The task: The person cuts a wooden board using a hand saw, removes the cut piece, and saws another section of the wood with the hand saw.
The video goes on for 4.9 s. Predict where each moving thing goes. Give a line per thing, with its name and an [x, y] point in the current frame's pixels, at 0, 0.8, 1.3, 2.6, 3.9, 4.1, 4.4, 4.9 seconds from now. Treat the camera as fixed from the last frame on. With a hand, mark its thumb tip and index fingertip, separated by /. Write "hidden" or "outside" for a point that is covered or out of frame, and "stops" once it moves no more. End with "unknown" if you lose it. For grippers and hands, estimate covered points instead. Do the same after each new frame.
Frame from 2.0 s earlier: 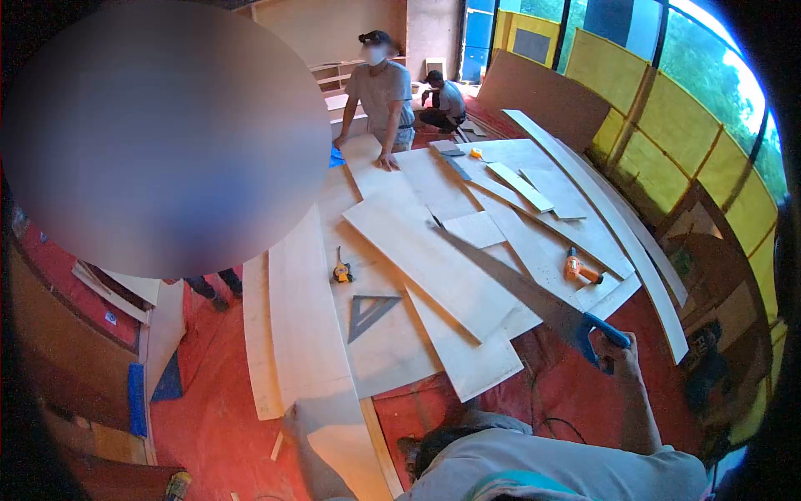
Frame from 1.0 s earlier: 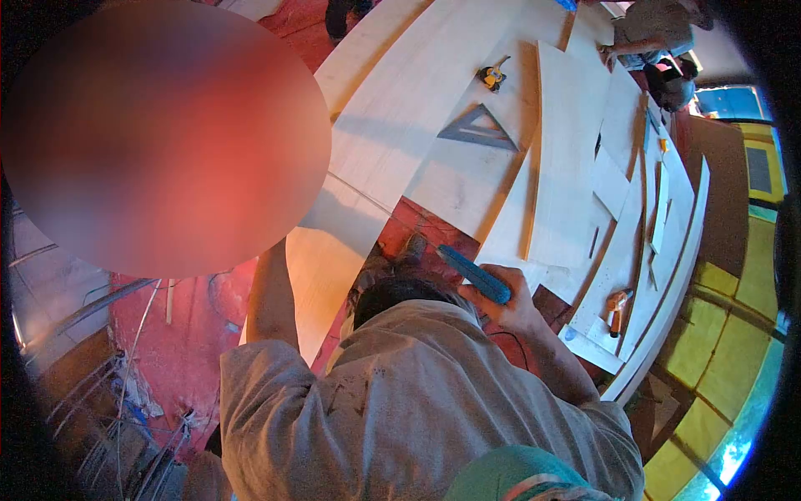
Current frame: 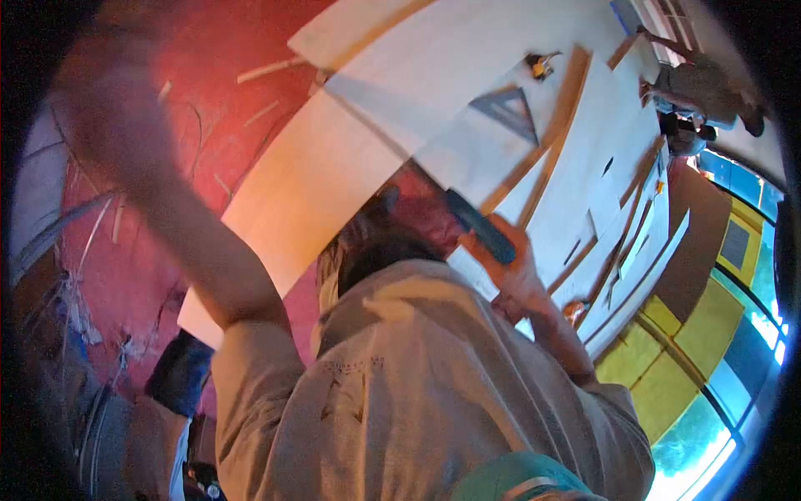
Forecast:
hand saw with blue handle: [419, 172] [431, 177] [430, 172] [376, 139] [365, 127] [315, 96] [330, 104] [342, 110]
left hand: [221, 87]/[226, 79] [435, 207]/[446, 165] outside [238, 61]/[251, 57] [309, 98]/[308, 111] [308, 100]/[310, 107] [306, 100]/[303, 116] [305, 100]/[302, 113]
right hand: [463, 243]/[472, 237] [469, 249]/[467, 232] [475, 241]/[471, 239] [428, 206]/[445, 211] [401, 174]/[417, 180] [345, 131]/[362, 140] [369, 147]/[381, 161] [386, 153]/[399, 167]

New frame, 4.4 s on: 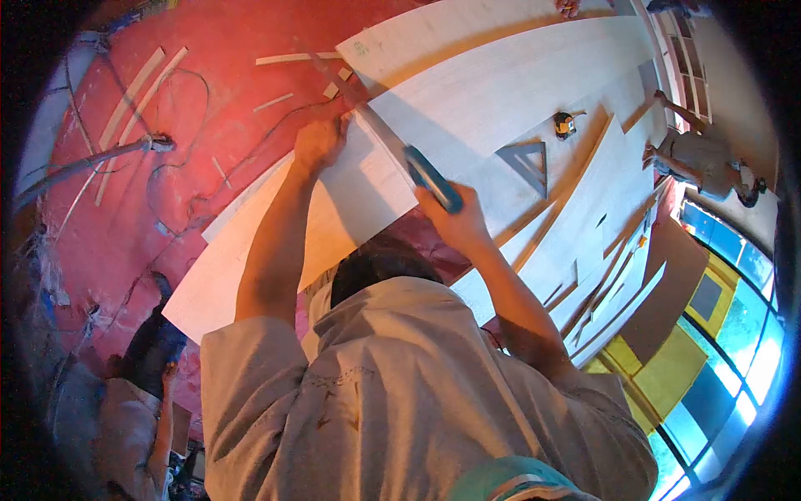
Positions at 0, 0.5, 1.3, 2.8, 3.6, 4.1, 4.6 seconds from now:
hand saw with blue handle: [386, 135] [392, 142] [366, 114] [353, 102] [392, 146] [362, 117] [443, 215]
left hand: [349, 115]/[338, 129] [348, 115]/[338, 126] [336, 124]/[320, 141] stops
right hand: [418, 191]/[424, 205] [430, 198]/[437, 213] [397, 159]/[407, 175] [385, 153]/[396, 167] [431, 214]/[437, 226] [390, 168]/[399, 182] [490, 296]/[493, 299]

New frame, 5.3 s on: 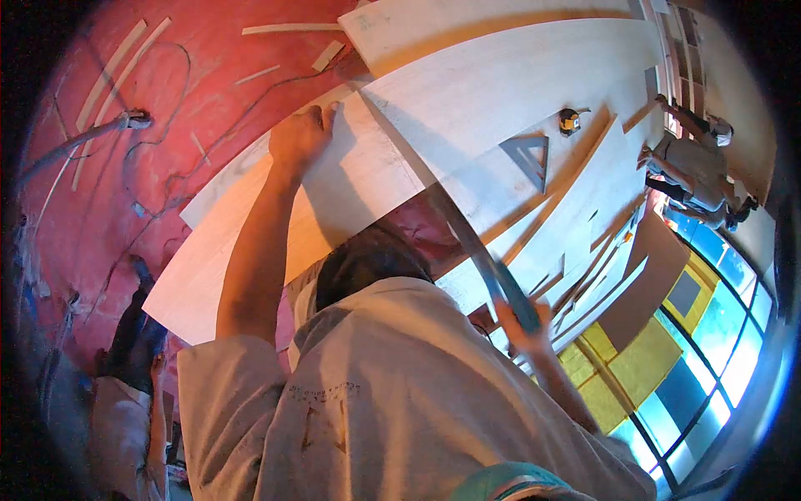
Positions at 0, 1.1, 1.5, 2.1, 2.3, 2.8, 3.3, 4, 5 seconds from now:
hand saw with blue handle: [451, 215] [401, 145] [414, 164] [469, 241] [389, 130] [473, 248] [412, 156] [370, 110] [465, 238]
right hand: [498, 297]/[493, 298] [437, 216]/[441, 224] [451, 233]/[454, 240] [518, 339]/[520, 343] [423, 185]/[428, 196] [523, 347]/[526, 350] [446, 216]/[449, 223] [400, 148]/[407, 157] [506, 314]/[508, 325]

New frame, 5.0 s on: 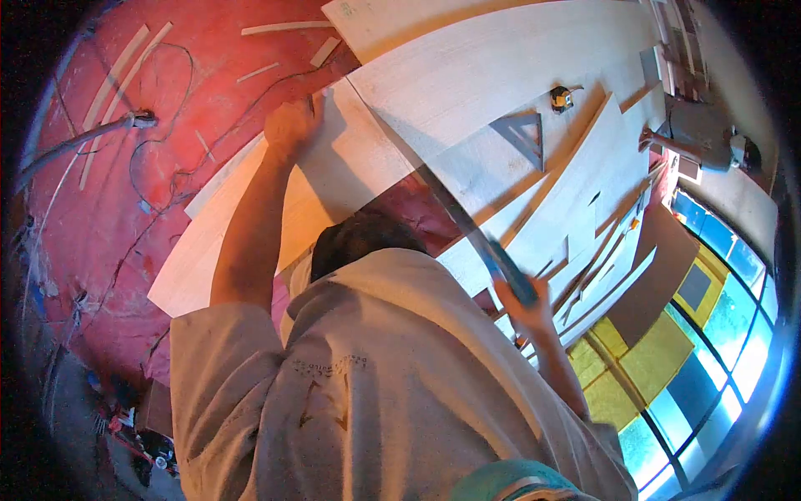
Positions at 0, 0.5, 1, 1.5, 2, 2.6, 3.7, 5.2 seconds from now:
hand saw with blue handle: [451, 204] [356, 89] [465, 222] [462, 219] [366, 104] [392, 136] [467, 225] [418, 165]
short end piece of pale wooden board: [288, 200] [287, 204] [285, 196] [290, 192] [287, 197] [290, 201] [307, 199] [295, 206]
left hand: [323, 94]/[309, 103] [323, 96]/[308, 108] [322, 91]/[306, 104] [323, 92]/[306, 105] [328, 90]/[312, 98] [327, 94]/[310, 112] [328, 123]/[301, 135] [330, 128]/[302, 133]
right hand: [497, 283]/[501, 295] [382, 134]/[390, 145] [511, 304]/[515, 312] [503, 293]/[505, 299] [393, 144]/[401, 152] [418, 180]/[422, 195] [497, 296]/[496, 292] [446, 217]/[448, 218]

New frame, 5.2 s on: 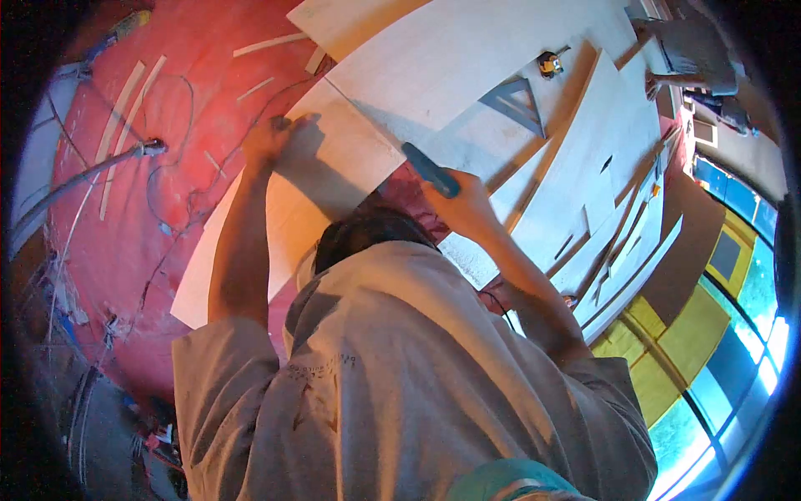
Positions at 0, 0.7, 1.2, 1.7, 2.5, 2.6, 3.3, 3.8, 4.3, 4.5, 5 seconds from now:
hand saw with blue handle: [390, 138] [496, 247] [390, 138] [461, 196] [407, 153] [392, 137] [383, 130] [499, 234] [411, 152] [450, 188] [606, 300]
short end piece of pale wooden board: [288, 200] [285, 190] [281, 199] [280, 190] [295, 184] [295, 185] [298, 189] [301, 191] [298, 185] [291, 195] [294, 195]
left hand: [309, 121]/[287, 132] [302, 112]/[283, 121] [304, 117]/[287, 128] [308, 108]/[292, 110] [334, 74]/[321, 73] [335, 78]/[324, 79] [329, 82]/[317, 83] [332, 77]/[319, 83] [333, 76]/[316, 79] [320, 84]/[303, 91] [253, 138]/[246, 136]
right hand: [426, 185]/[432, 188] [542, 321]/[544, 318] [429, 187]/[433, 189] [509, 270]/[520, 276] [445, 200]/[449, 203] [422, 183]/[427, 188] [411, 175]/[417, 173] [554, 324]/[558, 320] [450, 204]/[454, 203] [489, 233]/[497, 233] [643, 361]/[653, 341]

